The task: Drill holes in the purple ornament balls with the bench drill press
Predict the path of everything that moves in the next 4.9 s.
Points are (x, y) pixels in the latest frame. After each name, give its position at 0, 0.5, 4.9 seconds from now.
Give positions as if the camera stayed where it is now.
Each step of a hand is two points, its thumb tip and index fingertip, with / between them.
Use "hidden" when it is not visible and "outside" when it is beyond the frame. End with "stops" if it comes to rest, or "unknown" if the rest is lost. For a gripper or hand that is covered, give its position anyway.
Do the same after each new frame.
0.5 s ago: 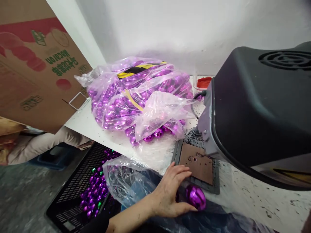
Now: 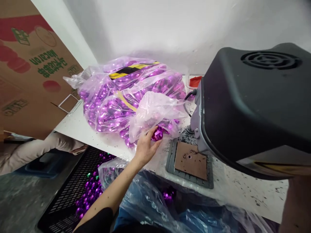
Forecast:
purple ornament ball: (157, 134) (181, 146) hidden
purple ornament ball: hidden (150, 148) (189, 150)
left hand: (160, 139)/(159, 128) (183, 149)/(180, 140) (186, 151)/(183, 140)

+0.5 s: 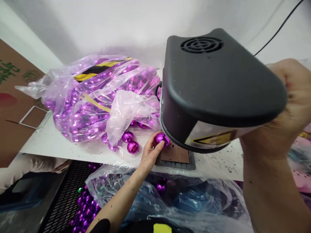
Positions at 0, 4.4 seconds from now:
purple ornament ball: (133, 148) (166, 142)

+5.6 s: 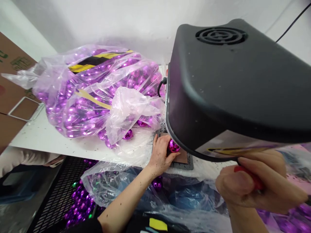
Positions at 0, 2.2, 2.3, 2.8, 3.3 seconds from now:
purple ornament ball: (127, 134) (162, 143) (165, 142) (170, 142) (173, 146)
left hand: (179, 152)/(175, 137) (165, 145)/(160, 135) (169, 146)/(165, 134) (174, 147)/(170, 136) (177, 150)/(174, 141)
right hand: (223, 162)/(227, 161) (305, 68)/(266, 97) (308, 68)/(265, 99) (291, 66)/(267, 99) (288, 65)/(262, 97)

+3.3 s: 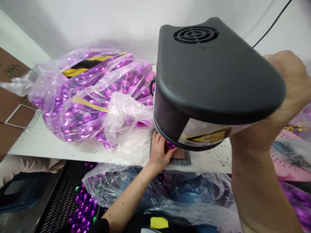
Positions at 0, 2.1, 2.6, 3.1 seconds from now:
purple ornament ball: (170, 143) (171, 142) (162, 168) hidden
left hand: (174, 146)/(171, 138) (176, 147)/(171, 134) (151, 144)/(154, 137) (148, 132)/(144, 124)

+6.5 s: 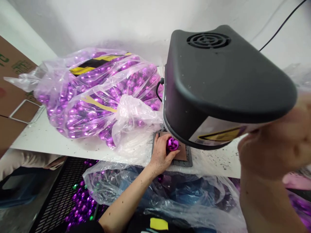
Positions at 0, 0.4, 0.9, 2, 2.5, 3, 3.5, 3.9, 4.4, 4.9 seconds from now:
purple ornament ball: (173, 144) (168, 172) hidden hidden hidden hidden hidden hidden hidden hidden
purple ornament ball: hidden hidden (147, 135) (173, 143) (174, 143) (173, 143) (174, 143) (173, 143) (166, 173) hidden
left hand: (176, 150)/(174, 139) (163, 158)/(163, 140) (150, 136)/(147, 127) (177, 148)/(174, 139) (178, 150)/(175, 137) (178, 150)/(176, 137) (178, 149)/(176, 138) (177, 148)/(175, 137) (157, 153)/(158, 141) (153, 139)/(148, 132)
right hand: (269, 113)/(243, 117) (289, 74)/(250, 98) (266, 71)/(240, 95) (264, 66)/(244, 93) unknown

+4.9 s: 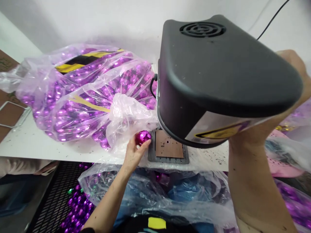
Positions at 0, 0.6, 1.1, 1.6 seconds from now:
purple ornament ball: (144, 137) (152, 139) (156, 143) (162, 139)
left hand: (149, 139)/(144, 132) (149, 138)/(152, 133) (153, 142)/(156, 136) (166, 141)/(163, 134)
right hand: (271, 55)/(252, 92) (273, 55)/(246, 89) (266, 57)/(247, 89) (262, 59)/(251, 89)

